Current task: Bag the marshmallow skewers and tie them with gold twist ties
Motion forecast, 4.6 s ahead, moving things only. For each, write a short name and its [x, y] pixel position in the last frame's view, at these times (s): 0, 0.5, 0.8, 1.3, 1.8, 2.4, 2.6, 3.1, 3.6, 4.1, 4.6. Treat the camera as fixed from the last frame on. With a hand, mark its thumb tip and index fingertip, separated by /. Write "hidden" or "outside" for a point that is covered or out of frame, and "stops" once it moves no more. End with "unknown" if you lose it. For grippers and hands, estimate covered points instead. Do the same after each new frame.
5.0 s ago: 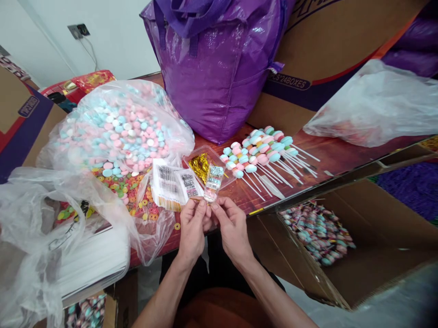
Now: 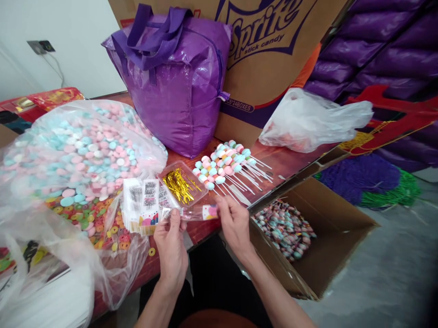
marshmallow skewer: [212, 172] [218, 175] [214, 209] [202, 221] [194, 222] [179, 218] [170, 214] [152, 208] [147, 203] [164, 198] [183, 199]
clear printed candy bag: [190, 213] [175, 204] [173, 204] [175, 211] [175, 211] [176, 214] [168, 210] [153, 208] [148, 203] [165, 197] [184, 198]
left hand: [178, 208]/[177, 216] [164, 202]/[165, 207] [163, 198]/[163, 207] [170, 206]/[169, 206] [166, 206]/[166, 208] [180, 213]/[186, 211] [178, 214]/[184, 214] [171, 222]/[173, 219] [149, 219]/[147, 233] [168, 213]/[165, 218] [178, 218]/[174, 219]
right hand: [220, 197]/[224, 215] [231, 191]/[228, 196] [241, 224]/[237, 228] [228, 230]/[224, 235] [219, 231]/[218, 239] [199, 228]/[203, 230] [198, 234]/[201, 249] [177, 225]/[178, 243] [188, 184]/[185, 186] [180, 219]/[178, 224] [181, 223]/[186, 227]

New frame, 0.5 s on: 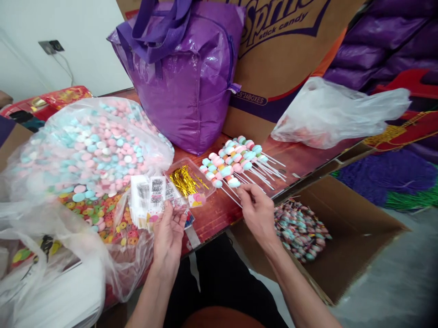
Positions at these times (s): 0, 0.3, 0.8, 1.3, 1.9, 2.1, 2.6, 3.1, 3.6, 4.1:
marshmallow skewer: [227, 173] [223, 209] [209, 220] [202, 222] [186, 217] [176, 212] [158, 207] [153, 201] [171, 196] [190, 198]
clear printed candy bag: [181, 202] [179, 202] [181, 210] [181, 210] [183, 213] [175, 209] [160, 206] [155, 201] [172, 196] [191, 197]
left hand: [171, 199]/[172, 205] [169, 197]/[169, 205] [177, 204]/[176, 204] [173, 205]/[172, 206] [187, 212]/[193, 210] [185, 213]/[191, 212] [178, 221]/[180, 218] [156, 218]/[153, 230] [175, 212]/[172, 216] [185, 217]/[181, 218]
right hand: [240, 190]/[237, 195] [251, 225]/[247, 229] [237, 231]/[232, 235] [228, 231]/[226, 240] [206, 227]/[210, 230] [205, 234]/[208, 248] [183, 224]/[185, 242] [194, 182]/[191, 184] [187, 218]/[185, 224] [188, 222]/[192, 227]

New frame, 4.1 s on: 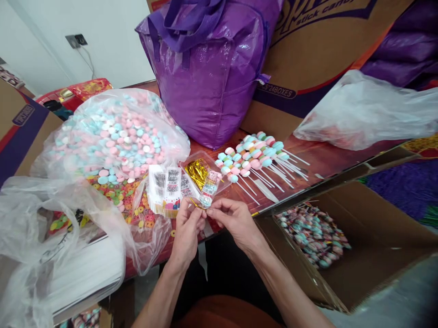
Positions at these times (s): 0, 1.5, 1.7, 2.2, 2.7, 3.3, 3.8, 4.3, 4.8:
marshmallow skewer: [210, 187] [210, 189] [206, 191] [194, 202] hidden hidden hidden hidden hidden
clear printed candy bag: [210, 187] [210, 189] [206, 191] [194, 202] hidden hidden hidden hidden hidden
clear printed candy bag: hidden hidden hidden hidden [173, 185] [195, 207] [203, 208] [209, 206] [195, 197]
gold twist tie: [201, 208] [208, 212] [204, 218] [205, 224] hidden hidden hidden hidden hidden
left hand: [204, 205]/[198, 206] [212, 212]/[207, 212] [197, 201]/[209, 207] [202, 218]/[210, 232] [173, 198]/[175, 198] [198, 210]/[202, 207] [208, 206]/[202, 212] [202, 198]/[199, 209] [185, 188]/[185, 199]
right hand: [207, 210]/[210, 215] [215, 216]/[208, 217] [213, 213]/[209, 220] [212, 222]/[205, 232] [300, 228]/[292, 223] [204, 212]/[198, 208] [224, 207]/[225, 224] [238, 199]/[236, 219] [251, 181]/[245, 181]

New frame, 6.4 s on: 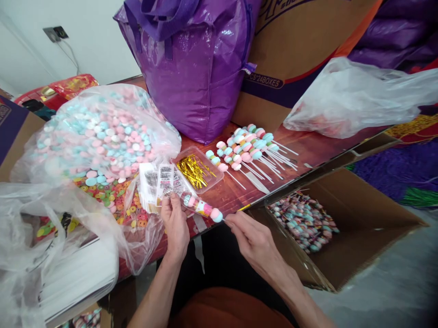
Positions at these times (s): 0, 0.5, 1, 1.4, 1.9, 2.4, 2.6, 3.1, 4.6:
marshmallow skewer: [203, 207] [192, 203] [189, 204] [189, 204] [186, 203] [184, 201] [185, 201] [183, 199] [155, 185]
clear printed candy bag: [187, 199] [187, 198] [185, 200] [185, 199] [181, 199] [179, 198] [180, 198] [179, 196] [158, 185]
left hand: [175, 191]/[179, 199] [188, 194]/[192, 196] [185, 192]/[189, 195] [183, 192]/[188, 195] [184, 192]/[189, 196] [183, 191]/[187, 196] [183, 191]/[189, 197] [181, 192]/[188, 193] [164, 200]/[162, 213]
right hand: [232, 220]/[225, 225] [207, 217]/[213, 230] [201, 217]/[208, 230] [203, 215]/[209, 228] [206, 215]/[207, 226] [205, 213]/[204, 223] [208, 212]/[208, 221] [200, 217]/[197, 225] [199, 175]/[196, 176]

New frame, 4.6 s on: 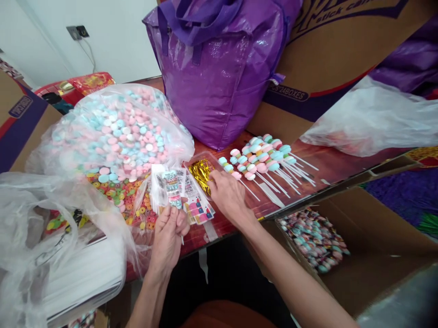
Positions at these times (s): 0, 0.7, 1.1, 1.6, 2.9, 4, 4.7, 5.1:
marshmallow skewer: [173, 189] [190, 184] [208, 184] [203, 186] [210, 191] [220, 214] hidden hidden
clear printed candy bag: [173, 189] [190, 184] [208, 184] [203, 186] [210, 191] [220, 214] hidden hidden
clear printed candy bag: hidden hidden hidden hidden hidden hidden [163, 184] [188, 208]
gold twist tie: hidden [215, 190] [206, 207] [204, 209] [213, 220] [224, 235] hidden hidden
left hand: [180, 205]/[176, 218] [191, 200]/[187, 201] [210, 209]/[203, 206] [202, 203]/[200, 210] [213, 216]/[207, 214] [219, 232]/[227, 246] [176, 199]/[178, 199] [196, 205]/[192, 210]
right hand: [213, 181]/[209, 181] [212, 183]/[214, 186] [214, 201]/[217, 201] [209, 210]/[205, 212] [223, 224]/[209, 219] [235, 237]/[230, 243] [309, 234]/[300, 229] [201, 225]/[199, 210]

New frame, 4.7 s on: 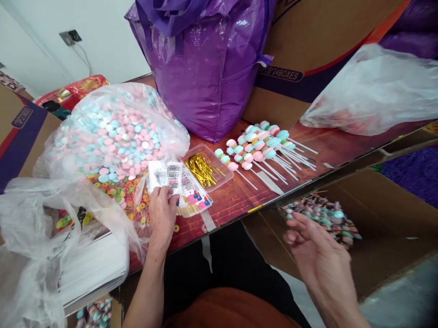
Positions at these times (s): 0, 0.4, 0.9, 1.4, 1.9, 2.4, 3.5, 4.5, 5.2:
marshmallow skewer: [225, 159] [225, 159] [225, 159] [225, 159] [225, 159] [237, 203] [216, 207] [186, 190] [168, 181]
clear printed candy bag: [160, 179] [183, 200] [200, 206] [204, 207] [196, 197] [191, 195] [205, 199] [184, 189] [168, 181]
left hand: [174, 194]/[176, 193] [189, 197]/[187, 202] [198, 204]/[197, 203] [199, 200]/[195, 204] [187, 187]/[183, 196] [184, 185]/[182, 192] [197, 192]/[198, 192] [198, 199]/[203, 198] [173, 197]/[178, 203]
right hand: [305, 218]/[297, 214] [195, 216]/[193, 201] [210, 205]/[209, 214] [230, 201]/[231, 227] [244, 169]/[240, 172] [268, 225]/[261, 225] [245, 223]/[236, 223] [211, 217]/[217, 235] [210, 170]/[207, 176]

